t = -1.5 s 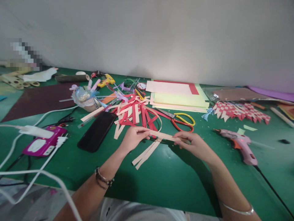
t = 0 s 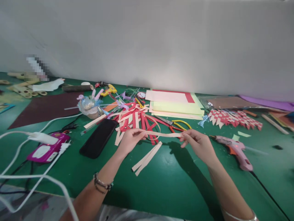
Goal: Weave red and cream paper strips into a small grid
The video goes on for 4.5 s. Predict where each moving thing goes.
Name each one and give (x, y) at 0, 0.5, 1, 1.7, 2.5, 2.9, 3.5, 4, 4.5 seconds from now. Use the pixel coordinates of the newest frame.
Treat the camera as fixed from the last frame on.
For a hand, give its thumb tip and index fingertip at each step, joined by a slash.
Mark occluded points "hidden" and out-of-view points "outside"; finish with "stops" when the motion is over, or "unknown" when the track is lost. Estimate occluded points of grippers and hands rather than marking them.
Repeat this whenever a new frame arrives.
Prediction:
cream paper strip: (161, 134) (162, 148) (155, 152) (150, 154) hidden hidden hidden hidden hidden
cream paper strip: (158, 126) (158, 126) (158, 126) (158, 126) (158, 114) (167, 107) (166, 105) (154, 111) (164, 128)
red paper strip: hidden hidden hidden hidden (151, 119) (165, 117) (160, 115) (157, 145) (157, 145)
left hand: (146, 131)/(148, 134) (160, 149)/(159, 157) (148, 154)/(146, 166) (137, 158)/(134, 168) (151, 156)/(156, 147) (152, 132)/(154, 126) (152, 134)/(153, 122) (156, 139)/(150, 118) (145, 125)/(149, 120)
right hand: (183, 134)/(181, 138) (166, 148)/(166, 152) (165, 144)/(176, 152) (162, 134)/(160, 133) (165, 117)/(166, 122) (176, 109)/(173, 112) (181, 105)/(178, 107) (172, 110)/(170, 114) (178, 111)/(176, 118)

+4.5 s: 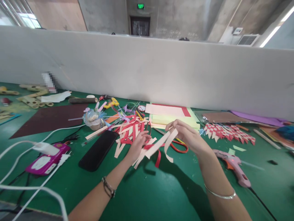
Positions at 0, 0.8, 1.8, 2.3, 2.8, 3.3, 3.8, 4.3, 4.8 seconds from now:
cream paper strip: (164, 141) (155, 152) (158, 147) (159, 145) (155, 152) (153, 147) stops
left hand: (146, 137)/(150, 133) (157, 152)/(165, 155) (158, 152)/(147, 165) (158, 151)/(153, 163) (157, 152)/(152, 161) (155, 149)/(154, 152) (153, 149)/(154, 152) stops
right hand: (175, 125)/(174, 131) (159, 136)/(161, 141) (162, 137)/(166, 140) (164, 136)/(161, 134) (157, 151)/(157, 153) (154, 148)/(155, 151) stops

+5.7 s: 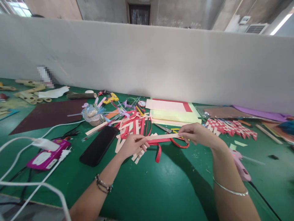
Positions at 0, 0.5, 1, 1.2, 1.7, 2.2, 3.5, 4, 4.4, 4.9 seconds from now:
cream paper strip: (162, 137) (163, 133) (163, 137) (167, 143) (156, 148) (143, 144) (152, 145) (149, 148) (152, 141) (151, 144)
red paper strip: (159, 147) (159, 147) (159, 147) (159, 147) (159, 147) (157, 147) (168, 146) (158, 146) (145, 159) (154, 146)
left hand: (149, 139)/(149, 145) (147, 137)/(148, 144) (145, 137)/(146, 142) (146, 135)/(147, 133) (157, 148)/(158, 156) (146, 139)/(146, 149) (151, 135)/(149, 138) (151, 134)/(149, 141) (156, 140)/(155, 143) (153, 136)/(155, 143)
right hand: (179, 135)/(182, 140) (181, 130)/(186, 136) (180, 130)/(185, 137) (176, 135)/(180, 143) (159, 144)/(164, 150) (151, 145)/(150, 143) (162, 142)/(159, 138) (156, 151)/(157, 155) (149, 161)/(146, 172) (161, 146)/(160, 153)

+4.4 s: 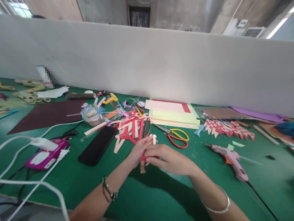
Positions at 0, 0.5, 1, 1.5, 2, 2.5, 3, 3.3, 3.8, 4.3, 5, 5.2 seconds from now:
cream paper strip: (151, 141) (149, 143) (150, 144) (151, 144) (153, 135) (154, 140) (141, 131) (142, 132) (152, 134) (158, 128) (160, 137) (159, 141)
red paper strip: (144, 158) (153, 146) (182, 156) (176, 122) (161, 127) (162, 133) (156, 141) (155, 141) (156, 135) (154, 135) (157, 139) (160, 145)
left hand: (155, 139)/(154, 143) (151, 136)/(153, 143) (149, 137)/(154, 133) (150, 139)/(151, 142) (154, 135)/(157, 136) (152, 138)/(154, 132) (147, 136)/(146, 123) (148, 138)/(147, 125) (148, 134)/(149, 132) (152, 138)/(152, 138) (154, 143)/(155, 141) (157, 148)/(156, 145)
right hand: (147, 160)/(144, 171) (159, 146)/(159, 153) (204, 144)/(203, 161) (178, 121)/(171, 123) (163, 127)/(156, 130) (161, 129)/(155, 136) (151, 135)/(148, 140) (151, 135)/(152, 140) (155, 134)/(156, 138) (154, 137)/(153, 142) (159, 142)/(159, 146) (163, 146)/(162, 151)

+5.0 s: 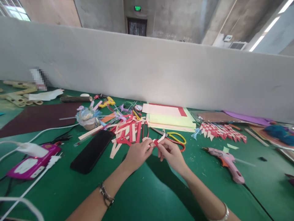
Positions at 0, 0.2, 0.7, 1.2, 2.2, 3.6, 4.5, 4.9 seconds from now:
cream paper strip: (159, 141) (158, 145) (161, 153) (162, 155) (160, 154) (156, 145) (155, 150) (155, 149)
red paper strip: (156, 143) (158, 149) (160, 159) (161, 160) (157, 159) (154, 157) (157, 162) (156, 164)
left hand: (153, 147)/(153, 145) (156, 152)/(155, 149) (156, 160)/(155, 157) (157, 161)/(155, 157) (156, 165)/(161, 150) (155, 153)/(154, 152) (159, 161)/(160, 155) (156, 158)/(156, 161)
right hand: (158, 145)/(158, 150) (162, 149)/(161, 155) (162, 160)/(160, 163) (163, 162)/(162, 166) (160, 162)/(159, 166) (157, 164)/(154, 162) (161, 157)/(160, 149) (162, 158)/(160, 160)

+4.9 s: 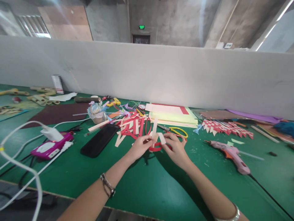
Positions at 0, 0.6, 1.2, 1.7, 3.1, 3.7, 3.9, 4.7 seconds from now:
cream paper strip: (155, 135) (146, 131) (153, 138) (152, 136) (155, 136) (158, 138) stops
red paper strip: (156, 148) (156, 154) (157, 154) (158, 152) (158, 152) (154, 146) stops
left hand: (155, 140)/(156, 144) (149, 134)/(149, 136) (153, 137)/(153, 133) (152, 137)/(151, 133) (155, 142)/(158, 134) (155, 139)/(153, 140) (155, 138)/(153, 154) (158, 141)/(155, 147)
right hand: (162, 143)/(160, 146) (158, 149)/(153, 152) (158, 150)/(156, 155) (157, 152)/(153, 152) (154, 151)/(155, 150) (157, 147)/(155, 150) stops

